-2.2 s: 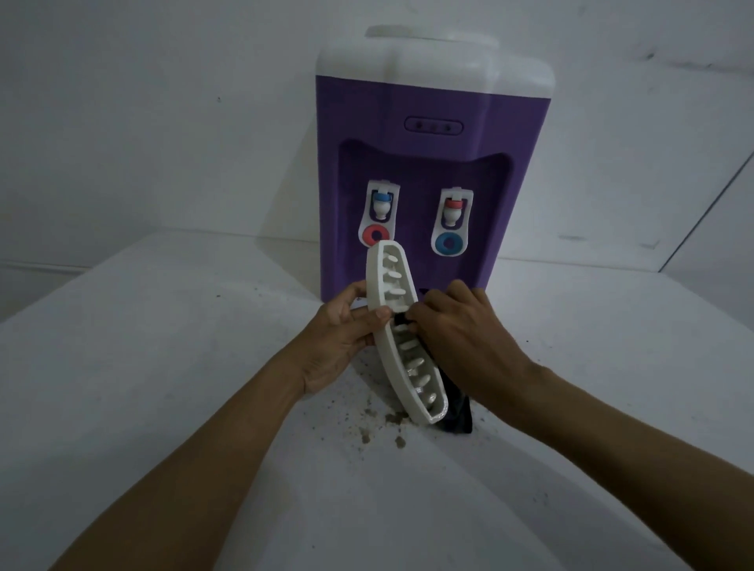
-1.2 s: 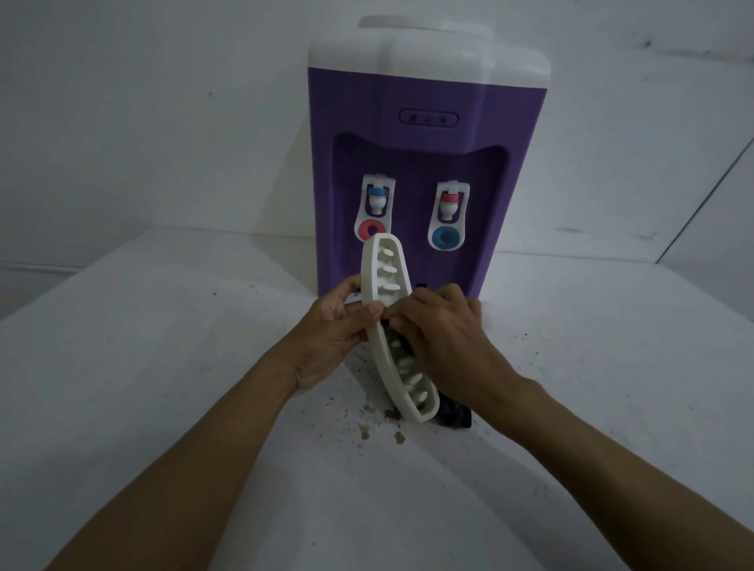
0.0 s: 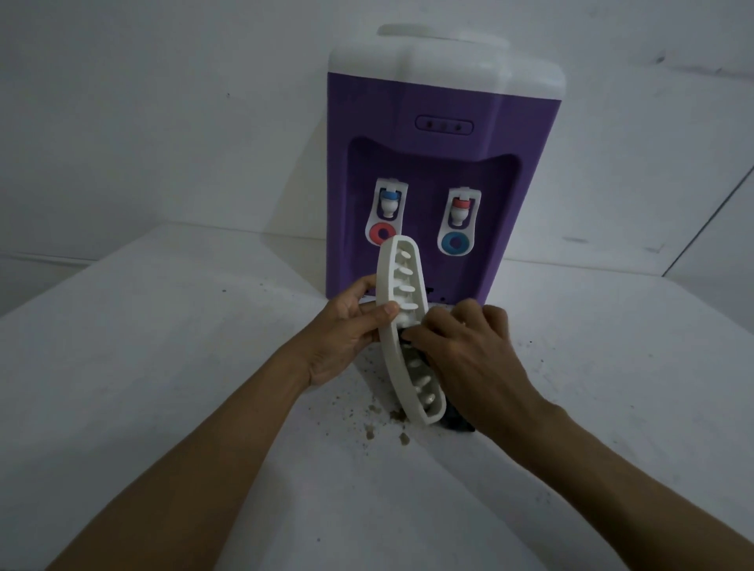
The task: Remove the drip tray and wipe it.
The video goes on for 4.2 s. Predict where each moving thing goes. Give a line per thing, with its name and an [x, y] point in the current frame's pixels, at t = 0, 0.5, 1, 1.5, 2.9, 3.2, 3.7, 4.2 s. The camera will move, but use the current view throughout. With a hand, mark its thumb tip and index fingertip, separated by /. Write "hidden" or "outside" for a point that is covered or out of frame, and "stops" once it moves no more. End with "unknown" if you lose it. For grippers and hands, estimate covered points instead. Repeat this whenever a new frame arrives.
right hand: [421, 378]/[408, 339] [417, 373]/[407, 342] [422, 331]/[410, 339] [422, 388]/[420, 345] [423, 396]/[410, 354] [428, 399]/[411, 353] [429, 416]/[422, 361] [411, 368]/[407, 337]

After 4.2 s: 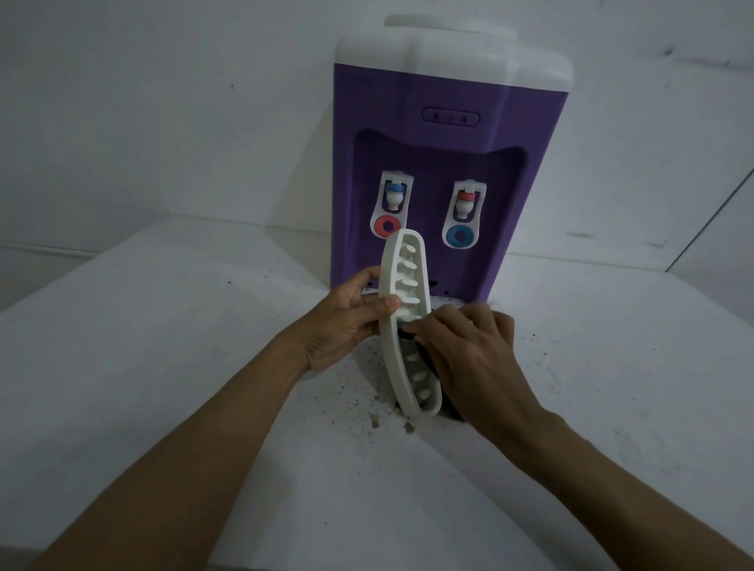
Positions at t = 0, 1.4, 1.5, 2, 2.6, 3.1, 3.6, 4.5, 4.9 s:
black cloth: [447, 400] [447, 408] [447, 410] [449, 409] [445, 408] [443, 386] [445, 340] [449, 344] [453, 348]
left hand: [397, 301]/[403, 275] [395, 302]/[401, 274] [395, 302]/[401, 275] [396, 300]/[400, 271] [399, 317]/[401, 273] [400, 315]/[403, 275] [400, 316]/[400, 275] [395, 320]/[394, 276] [393, 317]/[390, 277]
right hand: [415, 359]/[411, 329] [428, 403]/[418, 354] [424, 405]/[421, 356] [421, 378]/[414, 346] [422, 379]/[408, 350] [434, 402]/[414, 361] [430, 405]/[422, 367] [427, 382]/[413, 371] [436, 388]/[420, 377]

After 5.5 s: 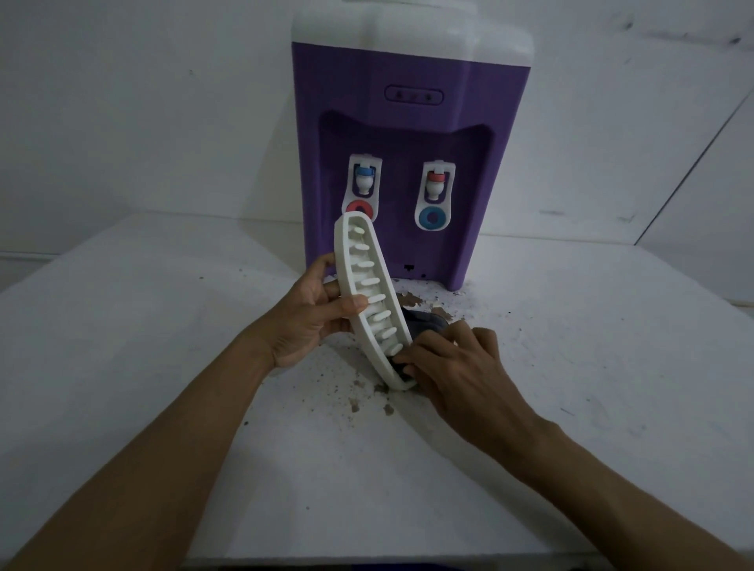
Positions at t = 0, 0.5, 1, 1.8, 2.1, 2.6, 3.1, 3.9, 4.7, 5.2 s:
white ribbed drip tray: [371, 301] [373, 303] [373, 301] [374, 300] [374, 300] [370, 301] [368, 298] [345, 297] [336, 368] [352, 337]
black cloth: [424, 326] [425, 329] [427, 330] [422, 330] [421, 329] [420, 354] [421, 350] [416, 344] [433, 352] [432, 321]
left hand: [365, 304]/[361, 265] [365, 301]/[363, 263] [367, 302]/[363, 263] [368, 300]/[364, 262] [367, 297]/[364, 261] [363, 299]/[359, 265] [363, 299]/[357, 262] [337, 291]/[318, 262] [355, 340]/[361, 340] [352, 315]/[358, 299]
right hand: [409, 379]/[399, 361] [409, 380]/[396, 367] [420, 401]/[405, 376] [408, 394]/[399, 383] [410, 395]/[400, 377] [399, 370]/[401, 363] [406, 370]/[409, 370] [386, 359]/[391, 319] [403, 324]/[377, 296] [406, 261]/[398, 249]

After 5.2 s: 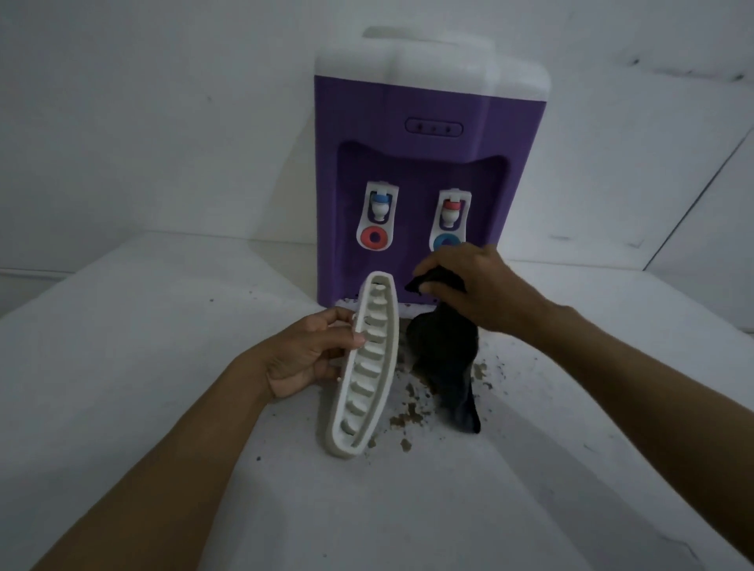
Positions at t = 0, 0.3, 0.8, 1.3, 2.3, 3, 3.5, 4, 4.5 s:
white ribbed drip tray: [366, 365] [380, 364] [387, 373] [395, 372] [388, 353] [371, 335] stops
black cloth: [449, 350] [440, 353] [435, 368] [440, 368] [438, 375] [430, 375] [431, 365] [427, 365] [426, 362]
left hand: [368, 342]/[372, 325] [383, 346]/[381, 308] [385, 349]/[385, 317] [389, 344]/[393, 311] [380, 333]/[368, 300] [359, 322]/[350, 286] [366, 321]/[350, 286] stops
right hand: [422, 288]/[414, 275] [396, 274]/[391, 271] [388, 292]/[382, 289] [402, 293]/[397, 290] [393, 305]/[386, 284] [433, 307]/[418, 298] [379, 262]/[382, 254] [365, 263]/[357, 259] [369, 256]/[366, 249]

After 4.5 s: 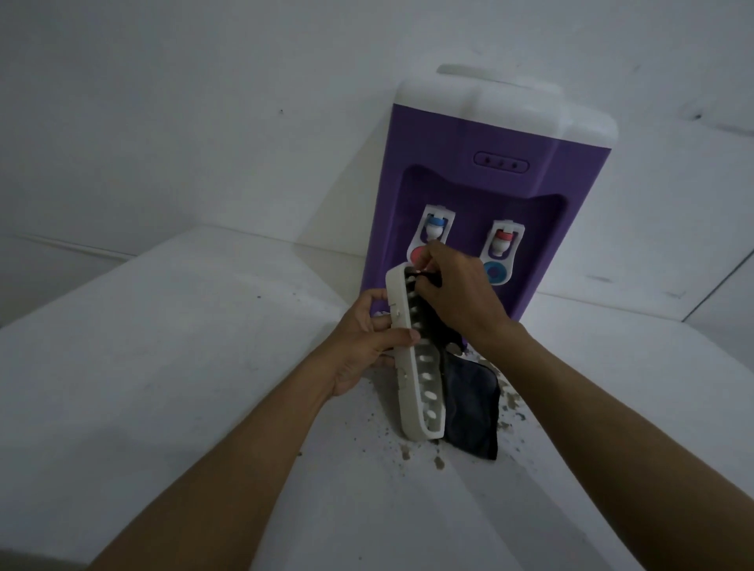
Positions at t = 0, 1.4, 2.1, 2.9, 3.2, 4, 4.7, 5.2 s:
white ribbed drip tray: [418, 353] [422, 358] [413, 342] [408, 336] [416, 340] [411, 336] stops
black cloth: [467, 385] [470, 393] [468, 423] [466, 407] [478, 402] [461, 385] [458, 383] [459, 391]
left hand: [417, 338]/[402, 300] [423, 341]/[404, 303] [416, 330]/[394, 293] [408, 326]/[386, 290] [413, 331]/[396, 294] [421, 330]/[397, 288] stops
right hand: [422, 275]/[419, 269] [432, 309]/[426, 304] [436, 368]/[431, 367] [448, 417]/[444, 414] [439, 307]/[434, 304] [410, 285]/[416, 281] [406, 260]/[406, 256] [407, 266]/[404, 260]

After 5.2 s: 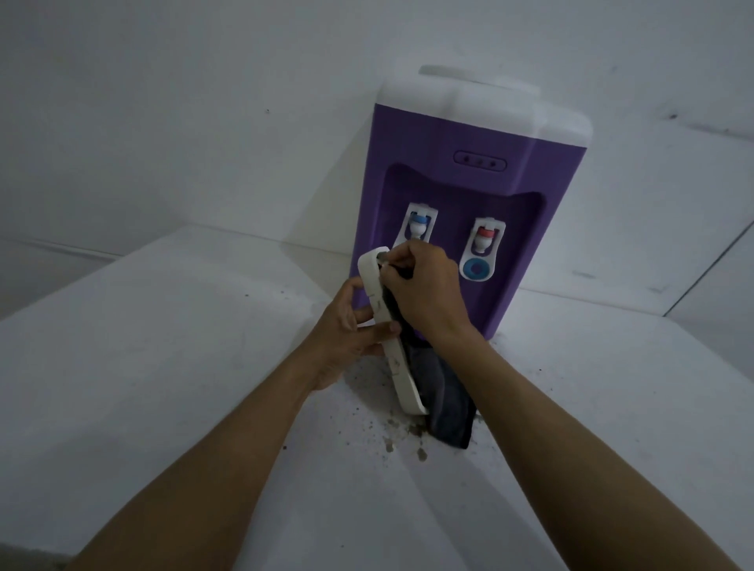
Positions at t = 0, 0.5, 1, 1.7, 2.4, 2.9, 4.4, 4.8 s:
white ribbed drip tray: [392, 331] [394, 334] [384, 338] [385, 333] [391, 331] [391, 330] [402, 355] [406, 352]
black cloth: [441, 384] [445, 389] [444, 410] [443, 420] [438, 422] [451, 399] [454, 387] [454, 380]
left hand: [401, 329]/[385, 284] [398, 331]/[385, 281] [369, 286]/[375, 287] [359, 288]/[366, 284] [376, 298]/[371, 282] [372, 298]/[366, 282] [393, 322]/[393, 288] [393, 321]/[393, 289]
right hand: [390, 263]/[387, 257] [392, 284]/[385, 279] [393, 321]/[388, 329] [405, 353]/[397, 362] [414, 370]/[410, 376] [442, 411]/[433, 416] [402, 304]/[389, 304] [431, 283]/[427, 278]

